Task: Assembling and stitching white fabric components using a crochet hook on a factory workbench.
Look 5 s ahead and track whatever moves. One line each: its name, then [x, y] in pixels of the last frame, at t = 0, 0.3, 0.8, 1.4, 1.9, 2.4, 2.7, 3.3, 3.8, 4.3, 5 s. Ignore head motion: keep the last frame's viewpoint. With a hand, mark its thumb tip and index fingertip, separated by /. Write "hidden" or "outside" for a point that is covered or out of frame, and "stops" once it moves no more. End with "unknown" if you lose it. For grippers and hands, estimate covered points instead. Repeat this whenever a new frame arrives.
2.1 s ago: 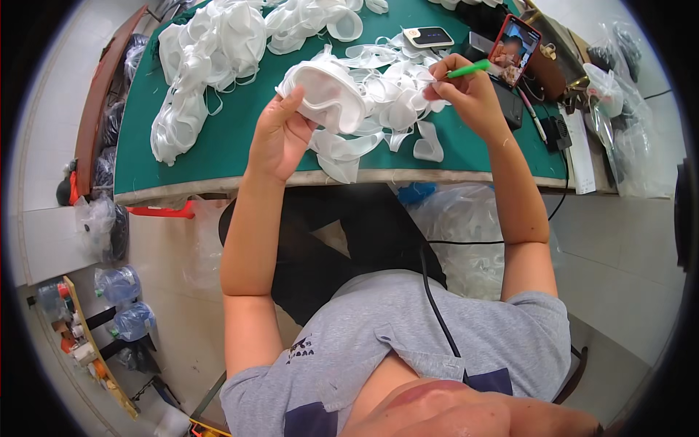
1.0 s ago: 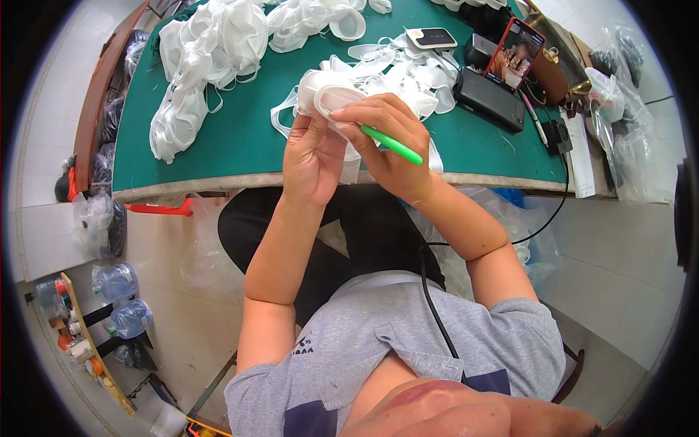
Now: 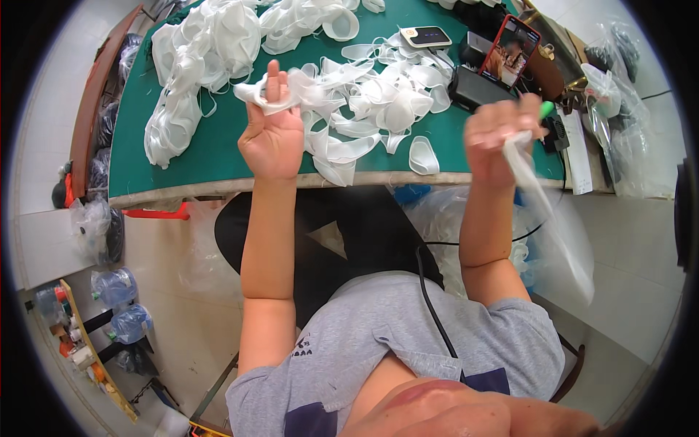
green-handled hook tool: [545, 109] [478, 73] [390, 105] [372, 145] [453, 93] [400, 156] [456, 133] [454, 162] [417, 193] [413, 174] [390, 177]
white goggle-shaped mask frame: [269, 95] [300, 100] [298, 109] [309, 103] [395, 67] [347, 104] [351, 121] [358, 132] [373, 141] [340, 131] [340, 163]
left hand: [247, 102]/[255, 74] [257, 109]/[258, 111] [271, 107]/[273, 106] [343, 122]/[321, 76] [245, 109]/[249, 88] [338, 109]/[360, 90] [324, 121]/[350, 86] [293, 114]/[346, 89] [347, 153]/[380, 124] [308, 121]/[325, 117] [324, 121]/[336, 118]
right hand: [533, 134]/[523, 129] [444, 62]/[437, 64] [347, 99]/[352, 86] [348, 120]/[354, 110] [435, 58]/[445, 54] [372, 129]/[369, 120] [430, 93]/[412, 93] [422, 131]/[396, 137] [386, 166]/[389, 152] [377, 136]/[371, 124] [362, 147]/[336, 128]

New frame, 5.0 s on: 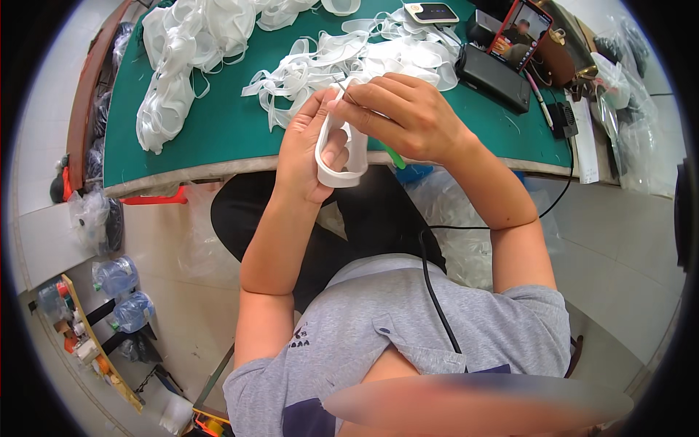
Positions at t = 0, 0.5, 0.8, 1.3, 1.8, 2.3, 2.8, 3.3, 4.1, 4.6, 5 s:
green-handled hook tool: [394, 157] [399, 162] [409, 168] [448, 100] [428, 119] [449, 120] [458, 161] [461, 146] [457, 125] [560, 220] [565, 239]
white goggle-shaped mask frame: [341, 142] [342, 142] [341, 138] [340, 130] [334, 126] [349, 120] [373, 126] [356, 127] [352, 139] [529, 166] [556, 233]
bunch of white trimming scraps: [349, 63] [349, 63] [349, 63] [349, 63] [349, 63] [349, 63] [349, 63] [349, 63] [349, 63] [349, 63] [404, 81]
left hand: [323, 98]/[336, 94] [329, 98]/[345, 92] [328, 96]/[345, 92] [319, 95]/[348, 87] [316, 93]/[341, 83] [289, 81]/[340, 79] [316, 91]/[348, 93] [291, 110]/[344, 77] [342, 164]/[316, 85] [422, 182]/[443, 159] [413, 152]/[437, 128]
right hand: [364, 125]/[336, 104] [366, 133]/[341, 112] [372, 133]/[352, 113] [419, 70]/[415, 52] [375, 98]/[375, 89] [394, 84]/[383, 83] [409, 112]/[413, 100] [420, 96]/[415, 87] [434, 85]/[422, 84] [546, 179]/[551, 165] [568, 227]/[572, 231]

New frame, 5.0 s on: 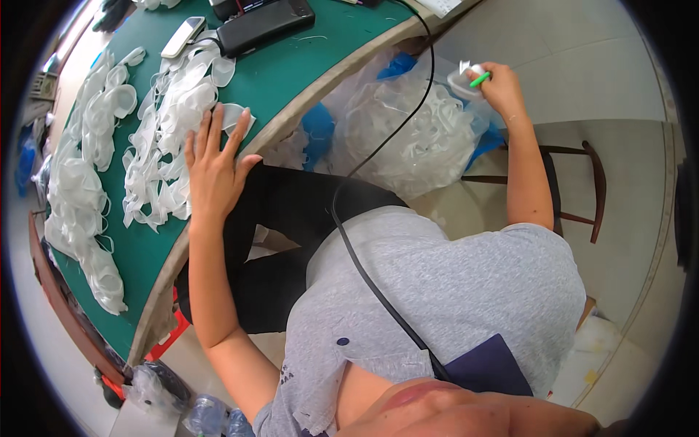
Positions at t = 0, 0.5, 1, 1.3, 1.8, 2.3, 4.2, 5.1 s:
green-handled hook tool: [479, 79] [473, 68] [196, 117] [179, 108] [332, 39] [381, 69] [270, 47] [177, 76]
bunch of white trimming scraps: [175, 126] [147, 119] [155, 138] [155, 134] [162, 103] [171, 99] [170, 108] [167, 153]
pink-handled scissors: hidden [170, 96] [163, 100] [165, 98] [267, 43] [323, 54] [313, 43] [313, 43]
small white device with black screen: [182, 37] [182, 37] [182, 37] [182, 37] [182, 37] [182, 37] [182, 37] [169, 70]
left hand: [254, 149]/[251, 114] [148, 148]/[148, 127] [165, 177]/[144, 157] [156, 177]/[131, 158] [202, 97]/[153, 79] [174, 82]/[164, 80] [133, 106]/[129, 107] [133, 154]/[122, 148]
right hand: [470, 66]/[480, 66] [460, 52]/[465, 58] [180, 107]/[178, 93] [173, 96]/[170, 86] [293, 36]/[319, 27] [346, 56]/[371, 54] [255, 58]/[260, 29] [175, 95]/[178, 46]

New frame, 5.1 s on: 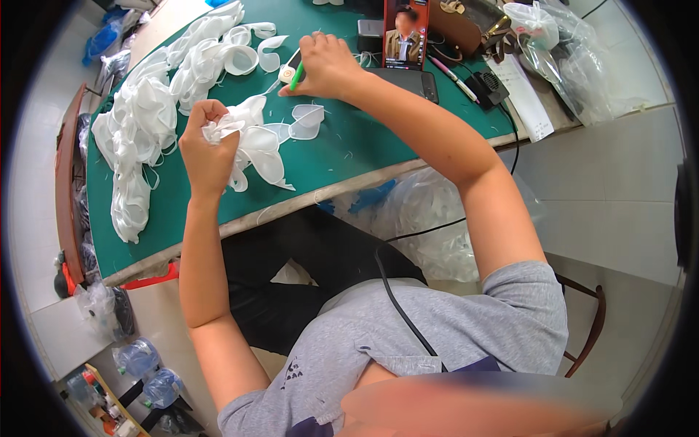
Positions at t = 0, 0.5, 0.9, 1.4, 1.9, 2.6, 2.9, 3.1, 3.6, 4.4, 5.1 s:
green-handled hook tool: [296, 75] [306, 42] [308, 59] [444, 86] [500, 143] [489, 202] [408, 244] [413, 238] [404, 202] [434, 210] [229, 118]
bunch of white trimming scraps: [251, 137] [225, 157] [281, 161] [223, 182] [355, 221] hidden hidden hidden hidden hidden hidden
small white device with black screen: [293, 66] [304, 39] [301, 57] [309, 57] stops
white goggle-shaped mask frame: hidden hidden hidden hidden hidden hidden hidden hidden [231, 66] [231, 66] [207, 120]
left hand: [231, 127]/[223, 115] [200, 151]/[193, 137] [284, 154]/[301, 120] [190, 163]/[197, 149] [363, 214]/[364, 205] [354, 185]/[352, 173] [346, 179]/[342, 169] [344, 185]/[339, 173] [356, 241]/[360, 231] outside [162, 240]/[200, 205]
right hand: [286, 92]/[309, 48] [295, 56]/[325, 31] [298, 71]/[329, 37] [415, 74]/[436, 79] [480, 117]/[492, 129] [461, 184]/[478, 192] [401, 239]/[409, 235] [400, 234]/[414, 230] [390, 199]/[403, 195] [396, 207]/[425, 201] [207, 112]/[213, 94]

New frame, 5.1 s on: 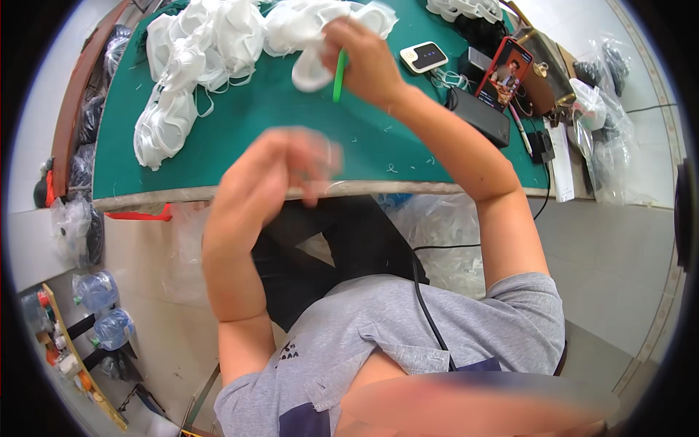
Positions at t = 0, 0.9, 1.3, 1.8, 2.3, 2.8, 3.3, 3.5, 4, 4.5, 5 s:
green-handled hook tool: [339, 75] [374, 115] [464, 136] [454, 177] [480, 189] [430, 190] [417, 196] [497, 168] [490, 146] [489, 142] [488, 138]
white goggle-shaped mask frame: [313, 66] [351, 68] [385, 110] [383, 146] [386, 153] [376, 143] [376, 143] [371, 131] [400, 198] [390, 158] [382, 161]
translucent lens-shaped cutout: hidden hidden hidden hidden hidden hidden hidden [447, 110] [411, 138] [551, 92] [401, 119]
left hand: [274, 171]/[314, 150] [345, 135]/[351, 96] [293, 113]/[340, 104] [348, 130]/[368, 118] [366, 155]/[374, 140] [356, 153]/[358, 133] [358, 152]/[361, 136] [335, 148]/[337, 139] [377, 156]/[402, 176] [375, 169]/[393, 169] [367, 156]/[382, 131]
right hand: [317, 59]/[332, 44] [362, 98]/[381, 96] [425, 117]/[440, 131] [430, 143]/[443, 162] [463, 150]/[439, 147] [391, 171]/[396, 163] [390, 163]/[393, 160] [475, 127]/[477, 123] [470, 138]/[452, 132] [525, 105]/[526, 93] [463, 117]/[452, 114]

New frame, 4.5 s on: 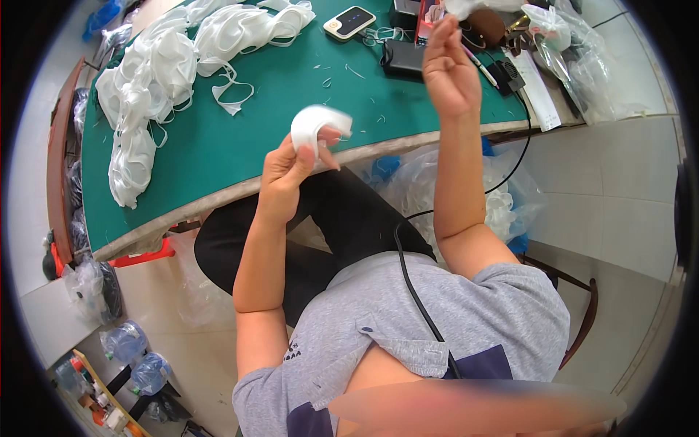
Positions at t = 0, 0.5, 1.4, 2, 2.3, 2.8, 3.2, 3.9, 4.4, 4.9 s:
green-handled hook tool: [420, 77] [426, 77] [526, 154] [541, 166] [370, 114] [365, 68] [334, 78] [352, 100] [418, 164] [314, 17]
white goggle-shaped mask frame: [319, 129] [307, 133] [443, 127] hidden hidden hidden hidden hidden hidden hidden
translucent lens-shaped cutout: [478, 5] [335, 89] [335, 89] [335, 89] [335, 89] [335, 89] [335, 89] [321, 89] [384, 189] hidden
stack of white untrimmed mask pieces: [246, 31] [246, 31] [246, 31] [246, 31] [246, 31] [246, 31] [243, 30] [246, 128] [237, 126] [237, 138]
left hand: [306, 144]/[332, 139] [291, 134]/[304, 105] [305, 141]/[324, 138] [286, 160]/[289, 154] [427, 201]/[447, 167] [273, 88]/[268, 62] [292, 27]/[278, 10] [236, 126]/[245, 109] [243, 184]/[225, 188] [229, 206]/[215, 194]
right hand: [460, 32]/[455, 18] [391, 64]/[380, 65] [491, 138]/[499, 131] [520, 144]/[521, 143] [345, 107]/[354, 101] [341, 59]/[350, 54] [316, 72]/[322, 64] [340, 92]/[341, 82] [400, 167]/[400, 162] [310, 14]/[315, 5]

